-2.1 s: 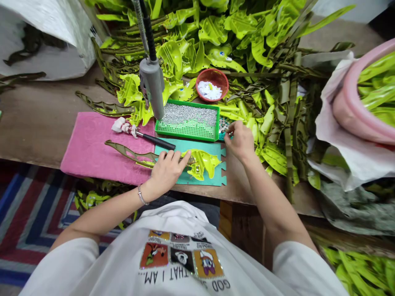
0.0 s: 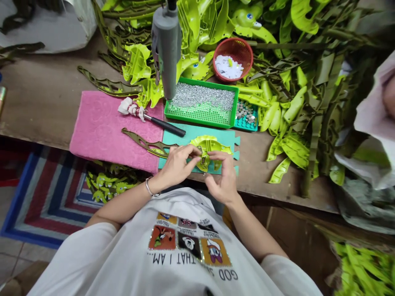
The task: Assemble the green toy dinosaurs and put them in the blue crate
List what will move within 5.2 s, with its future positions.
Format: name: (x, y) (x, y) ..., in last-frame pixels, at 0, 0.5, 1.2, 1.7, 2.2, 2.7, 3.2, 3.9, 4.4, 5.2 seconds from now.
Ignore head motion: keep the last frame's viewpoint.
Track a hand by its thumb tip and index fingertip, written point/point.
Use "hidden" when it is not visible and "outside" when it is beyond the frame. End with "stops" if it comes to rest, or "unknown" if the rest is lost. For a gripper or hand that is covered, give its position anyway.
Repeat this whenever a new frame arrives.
left hand: (199, 158)/(199, 157) (196, 155)/(197, 155) (193, 159)/(202, 149) (189, 162)/(193, 145) (190, 162)/(194, 144) (191, 166)/(203, 158) (191, 167)/(203, 165) (190, 170)/(200, 170) (192, 173)/(200, 170) (193, 174)/(201, 170)
right hand: (207, 172)/(208, 159) (199, 161)/(200, 154) (205, 161)/(202, 161) (204, 162)/(203, 160) (205, 161)/(204, 159) (202, 167)/(201, 162) (213, 172)/(209, 170) (210, 172)/(202, 170) (212, 171)/(209, 169) (208, 169)/(214, 173)

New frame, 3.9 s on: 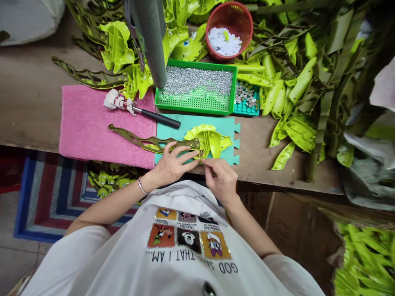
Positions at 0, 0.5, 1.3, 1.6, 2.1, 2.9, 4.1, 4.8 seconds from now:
green dinosaur half shell with blue eye: hidden hidden hidden hidden hidden hidden (320, 86) (231, 126)
left hand: (188, 163)/(199, 163) (190, 167)/(199, 163) (192, 168)/(200, 163) (192, 169)/(200, 163) (195, 172)/(204, 162) (205, 174)/(204, 161) (203, 175)/(206, 160) (200, 173)/(205, 159)
right hand: (209, 165)/(200, 163) (211, 164)/(207, 162) (207, 161)/(214, 165) (207, 160)/(214, 163) (208, 159)/(215, 162) outside (352, 103)/(394, 84) (209, 162)/(208, 164)

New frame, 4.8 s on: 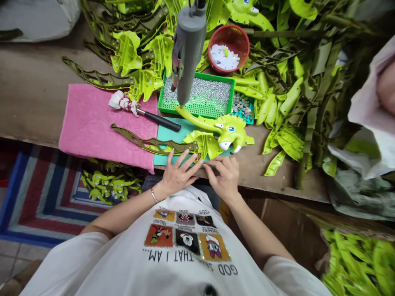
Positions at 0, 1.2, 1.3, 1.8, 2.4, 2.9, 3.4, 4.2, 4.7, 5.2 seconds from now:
green dinosaur half shell with blue eye: (227, 132) (227, 132) (227, 132) (227, 132) (241, 136) (201, 146) stops
left hand: (197, 175)/(203, 161) (201, 176)/(200, 162) (201, 175)/(199, 162) (200, 175)/(204, 162) (197, 177)/(203, 162) (180, 156)/(178, 139) (182, 152)/(184, 139) (180, 153)/(183, 143) (184, 153)/(185, 144) (183, 152)/(185, 145)
right hand: (207, 164)/(206, 166) (205, 160)/(204, 164) (205, 161)/(204, 164) (213, 160)/(209, 161) (255, 149)/(256, 139) (226, 152)/(224, 146) (228, 150)/(221, 143) (232, 148)/(219, 142) (232, 148)/(219, 143) (223, 150)/(221, 136)

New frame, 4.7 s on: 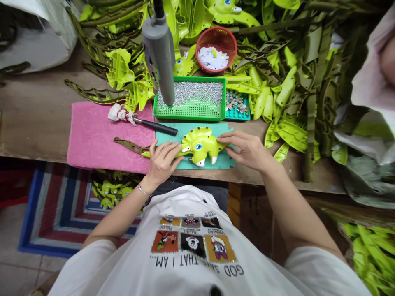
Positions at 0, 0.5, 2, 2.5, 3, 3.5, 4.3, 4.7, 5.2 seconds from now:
green dinosaur half shell with olive fin: (191, 141) (192, 142) (175, 134) (184, 133) (183, 151) (192, 150) (192, 148) (195, 149) (185, 140)
green dinosaur half shell with blue eye: (197, 147) (198, 147) (177, 135) (191, 133) (191, 152) (197, 154) (196, 152) (199, 152) (192, 154)
long olive openwork plastic strip: hidden hidden hidden hidden (312, 127) (312, 127) (324, 113) outside (302, 113)
left hand: (182, 156)/(182, 148) (181, 156)/(183, 148) (151, 140)/(154, 130) (141, 139)/(145, 127) (142, 154)/(144, 143) (199, 175)/(194, 137) (199, 168)/(196, 134) (198, 167)/(198, 133) (192, 165)/(189, 142)
right hand: (229, 147)/(215, 143) (219, 150)/(217, 136) (176, 134)/(176, 133) (146, 139)/(147, 133) (158, 157)/(149, 153) (218, 137)/(214, 138) (310, 151)/(323, 142) (313, 144)/(322, 143) (222, 145)/(228, 138)

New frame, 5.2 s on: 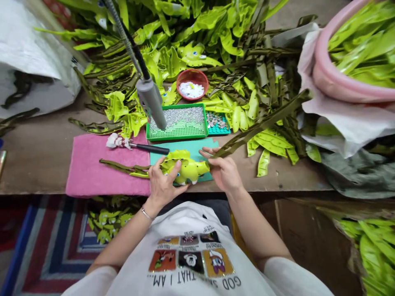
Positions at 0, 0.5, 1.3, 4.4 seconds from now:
green dinosaur half shell with olive fin: (177, 158) (171, 155) (168, 158) (141, 168)
green dinosaur half shell with blue eye: (184, 170) (178, 167) (171, 169) (142, 172)
long olive openwork plastic strip: (259, 127) (257, 132) (231, 146) (199, 166)
left hand: (186, 180)/(180, 159) (181, 179)/(175, 158) (175, 179)/(173, 156) (145, 178)/(144, 167)
right hand: (207, 159)/(213, 152) (201, 148)/(207, 146) (190, 167)/(193, 159) outside

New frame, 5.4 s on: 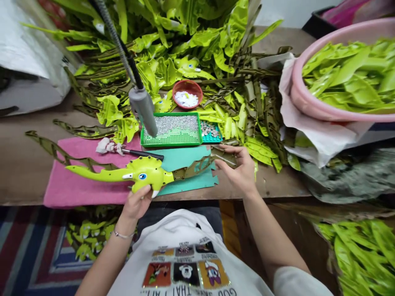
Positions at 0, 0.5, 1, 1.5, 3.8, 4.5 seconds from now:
green dinosaur half shell with olive fin: (142, 173) (144, 168) (143, 166) (139, 169) (132, 176) (134, 175)
green dinosaur half shell with blue eye: (144, 176) (147, 171) (144, 169) (141, 173) (133, 179) (136, 179)
long olive openwork plastic strip: (199, 167) (213, 158) (210, 164) (208, 170) (209, 174) (206, 173)
short olive plastic sleeve: (223, 155) (181, 169) (170, 177) (165, 180) (178, 185) (181, 184)
left hand: (149, 184)/(150, 175) (152, 181)/(155, 171) (148, 182)/(150, 172) (160, 184)/(155, 172) (185, 192)/(180, 171) (183, 193)/(184, 166)
right hand: (216, 159)/(224, 151) (188, 175)/(182, 180) (174, 182)/(169, 180) (172, 185)/(161, 184) (233, 162)/(234, 167) (187, 189)/(191, 178)

